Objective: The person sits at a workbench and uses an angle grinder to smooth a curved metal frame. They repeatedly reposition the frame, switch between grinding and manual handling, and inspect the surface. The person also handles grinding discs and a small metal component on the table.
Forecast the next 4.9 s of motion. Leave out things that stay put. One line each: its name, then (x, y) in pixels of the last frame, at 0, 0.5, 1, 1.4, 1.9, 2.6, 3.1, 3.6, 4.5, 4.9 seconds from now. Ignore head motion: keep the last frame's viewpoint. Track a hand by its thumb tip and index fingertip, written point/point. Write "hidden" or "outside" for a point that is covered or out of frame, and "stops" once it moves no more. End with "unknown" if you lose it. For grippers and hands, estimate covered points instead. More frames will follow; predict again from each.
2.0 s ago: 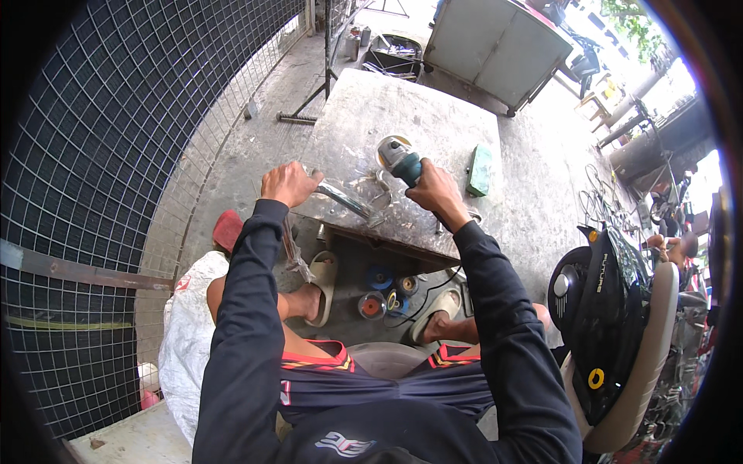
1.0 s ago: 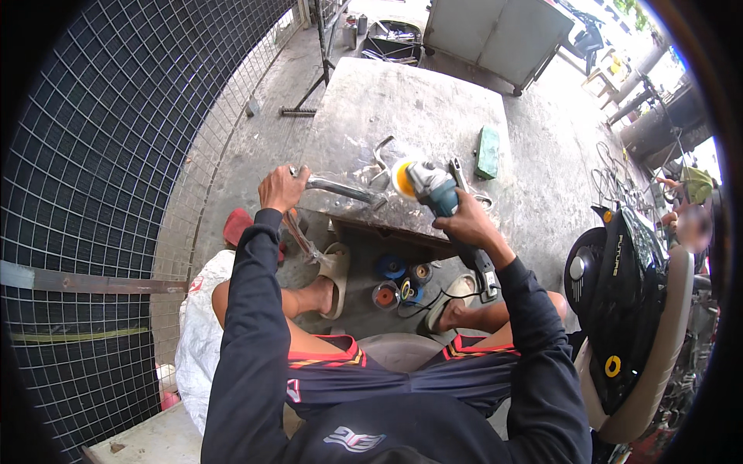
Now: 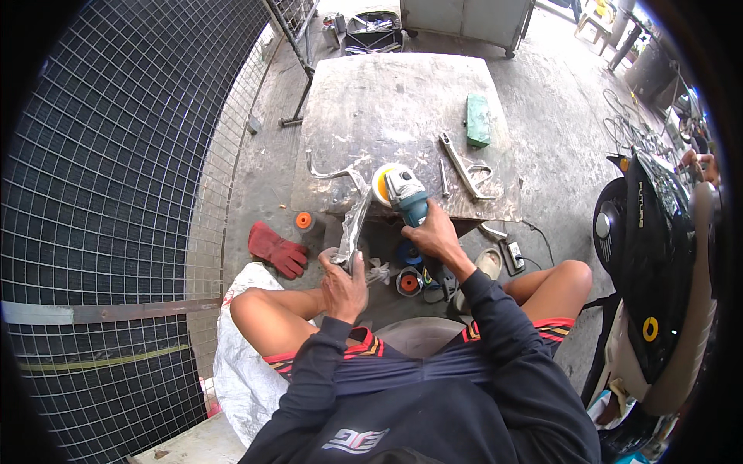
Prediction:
teal angle grinder: (413, 208) (400, 202) (408, 181) (405, 195) (404, 213) (405, 205) (459, 156) (493, 155) (457, 153) (434, 140)
curved metal frame: (354, 223) (358, 226) (350, 223) (328, 217) (330, 213) (330, 204) (357, 134) (360, 114) stops
crumpled clear plastic wrap: (377, 273) (390, 270) (376, 266) (382, 272) (382, 274) (378, 275) hidden hidden (318, 185) (318, 185)
left hand: (360, 253)/(335, 250) (370, 254)/(346, 253) (350, 257)/(326, 258) (318, 234)/(309, 245) (318, 229)/(315, 239) (320, 223)/(304, 236) (349, 125)/(318, 111) (351, 91)/(322, 89) (463, 214)/(451, 210) (443, 181)/(433, 170)
right hand: (406, 230)/(424, 207) (395, 226)/(415, 206) (404, 204)/(424, 184) (399, 214)/(412, 190) (404, 234)/(418, 211) (405, 228)/(418, 205) (444, 171)/(460, 155) (485, 158)/(482, 161) (456, 152)/(441, 146) (435, 135)/(421, 147)

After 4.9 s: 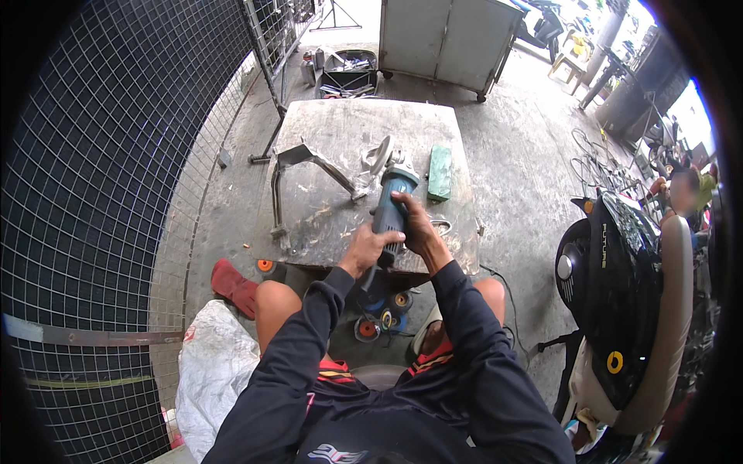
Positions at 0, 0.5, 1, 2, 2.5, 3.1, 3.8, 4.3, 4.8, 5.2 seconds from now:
crumpled clear plastic wrap: (280, 235) (280, 235) (280, 235) (308, 266) stops
left hand: (400, 238)/(392, 225) (389, 217)/(377, 193) (368, 230)/(358, 216) (291, 181)/(283, 189) (297, 205)/(288, 207) (302, 193)/(298, 196) (301, 198)/(293, 211) (302, 189)/(297, 188) (283, 179)/(288, 184) (278, 173)/(275, 173)
right hand: (395, 192)/(381, 201) (387, 214)/(399, 210) (370, 208)/(376, 209) (301, 191)/(300, 196) (329, 181)/(335, 171) (317, 204)/(317, 201) (320, 193)/(316, 200) (318, 189)/(318, 192) (309, 236)/(314, 238) (311, 224)/(323, 220)

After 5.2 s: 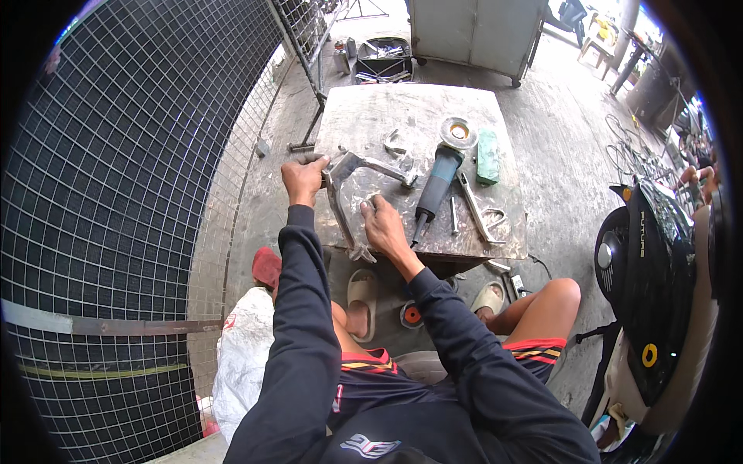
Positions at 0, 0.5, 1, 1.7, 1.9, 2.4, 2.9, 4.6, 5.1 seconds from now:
curved metal frame: (370, 164) (377, 164) (380, 165) (377, 163) (378, 165) (378, 162) (378, 164) (379, 160) (384, 154)
crumpled clear plastic wrap: (361, 248) hidden hidden hidden hidden (364, 248) (360, 248) (379, 255) (399, 281)
left hand: (326, 156)/(323, 156) (316, 143)/(317, 145) (324, 158)/(326, 159) (303, 181)/(299, 177) (341, 197)/(338, 198) (354, 218)/(354, 218) (350, 245)/(341, 243) (379, 254)/(373, 253) (395, 278)/(387, 277)
right hand: (362, 207)/(372, 204) (362, 207)/(364, 213) (368, 206)/(368, 215) (367, 203)/(368, 211) (369, 206)/(370, 214) (382, 210)/(385, 217) (356, 216)/(360, 205) (349, 217)/(367, 211) (352, 204)/(370, 202)

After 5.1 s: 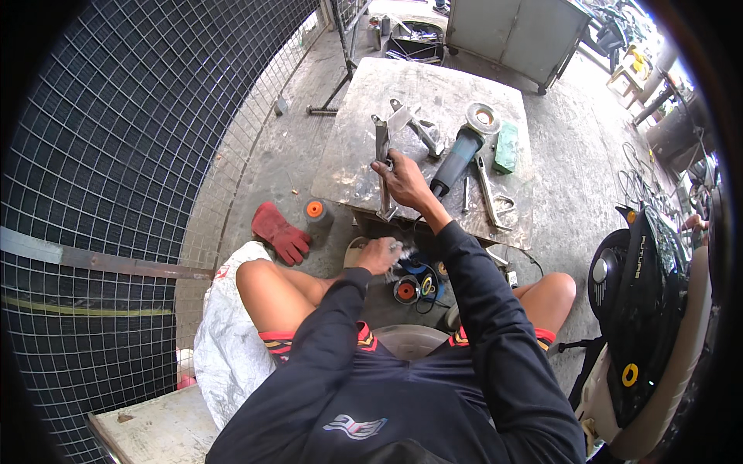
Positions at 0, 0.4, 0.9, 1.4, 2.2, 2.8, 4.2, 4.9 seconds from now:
curved metal frame: (410, 123) (401, 129) (403, 130) (403, 130) (391, 135) (399, 206) (421, 242) (403, 260)
crumpled clear plastic wrap: (401, 252) (390, 276) (376, 246) (423, 248) (431, 221) (439, 188) (480, 183) (452, 238)
left hand: (397, 248)/(389, 247) (387, 257)/(385, 252) (367, 230)/(391, 239) (398, 251)/(394, 248) (371, 146)/(363, 148) (357, 239)/(368, 212) (353, 273)/(370, 255) (333, 286)/(344, 270)
right hand: (371, 165)/(388, 166) (364, 178)/(376, 172) (383, 245)/(384, 231) (420, 239)/(425, 246) (487, 221)/(489, 226) (448, 178)/(449, 174) (489, 177)/(493, 174) (450, 238)/(457, 233)

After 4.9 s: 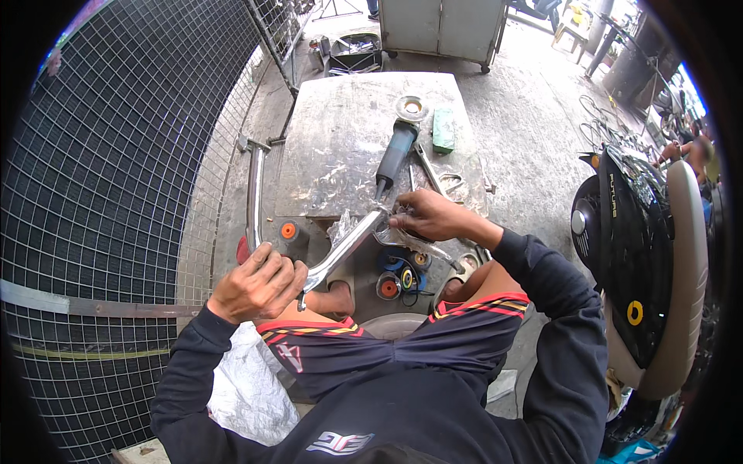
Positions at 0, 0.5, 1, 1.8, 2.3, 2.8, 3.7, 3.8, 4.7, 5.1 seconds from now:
curved metal frame: (346, 246) (353, 261) (353, 261) (375, 188) (393, 193) (390, 197) (403, 186) (404, 187) (415, 190) (407, 192)
crumpled clear plastic wrap: (395, 220) (421, 219) (478, 179) (444, 177) (451, 176) (455, 174) (446, 186) (449, 185) (452, 189) (439, 202)
left hand: (290, 279)/(296, 264) (297, 293)/(306, 278) (301, 298)/(299, 280) (345, 225)/(346, 218) (353, 231)/(360, 224) (342, 236)/(354, 228) (379, 223)/(384, 218) (383, 223)/(387, 218) (399, 230)/(399, 221) (387, 231)/(388, 224)
right hand: (390, 220)/(400, 215) (413, 220)/(416, 213) (465, 181)/(465, 188) (432, 170)/(429, 177) (437, 172)/(436, 175) (444, 172)/(449, 170) (437, 176)/(437, 180) (438, 178)/(437, 181) (445, 177)/(445, 178) (440, 184)/(441, 190)

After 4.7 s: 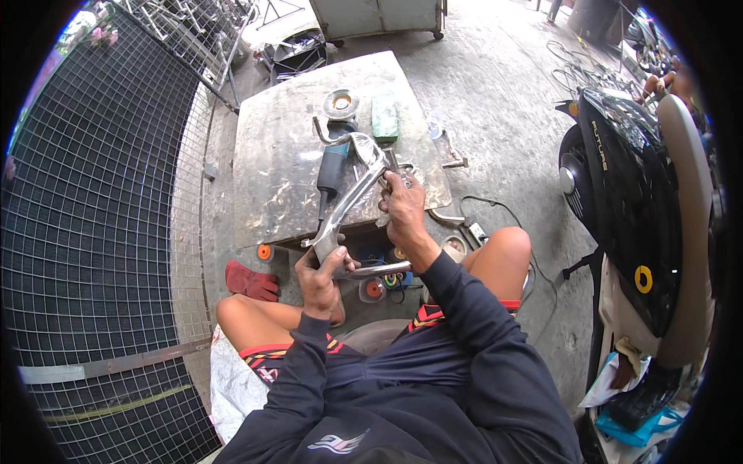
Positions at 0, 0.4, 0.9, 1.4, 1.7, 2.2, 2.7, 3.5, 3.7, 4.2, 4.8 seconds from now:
curved metal frame: (351, 200) (341, 205) (322, 184) (331, 198) (323, 193) (327, 222) (335, 226) (349, 228) (351, 227) (358, 240) (331, 252)
crumpled clear plastic wrap: (397, 186) (382, 205) (352, 246) (367, 195) (385, 206) (380, 179) (388, 184) (409, 182) (408, 186) (397, 207) (383, 218)
left hand: (340, 249)/(341, 237) (328, 251)/(331, 241) (311, 239)/(313, 235) (316, 247)/(320, 239) (312, 244)/(311, 239) (305, 264)/(303, 258) (316, 262)/(314, 252) (325, 273)/(321, 259) (328, 273)/(323, 258) (335, 281)/(331, 258) (280, 279)/(283, 259)
right hand: (386, 174)/(387, 174) (379, 184)/(382, 192) (357, 248)/(356, 239) (348, 194)/(350, 191) (383, 179)/(375, 190) (381, 185)/(379, 158) (384, 190)/(383, 177) (402, 182)/(403, 164) (401, 177)/(401, 169) (389, 201)/(388, 177) (403, 228)/(363, 205)

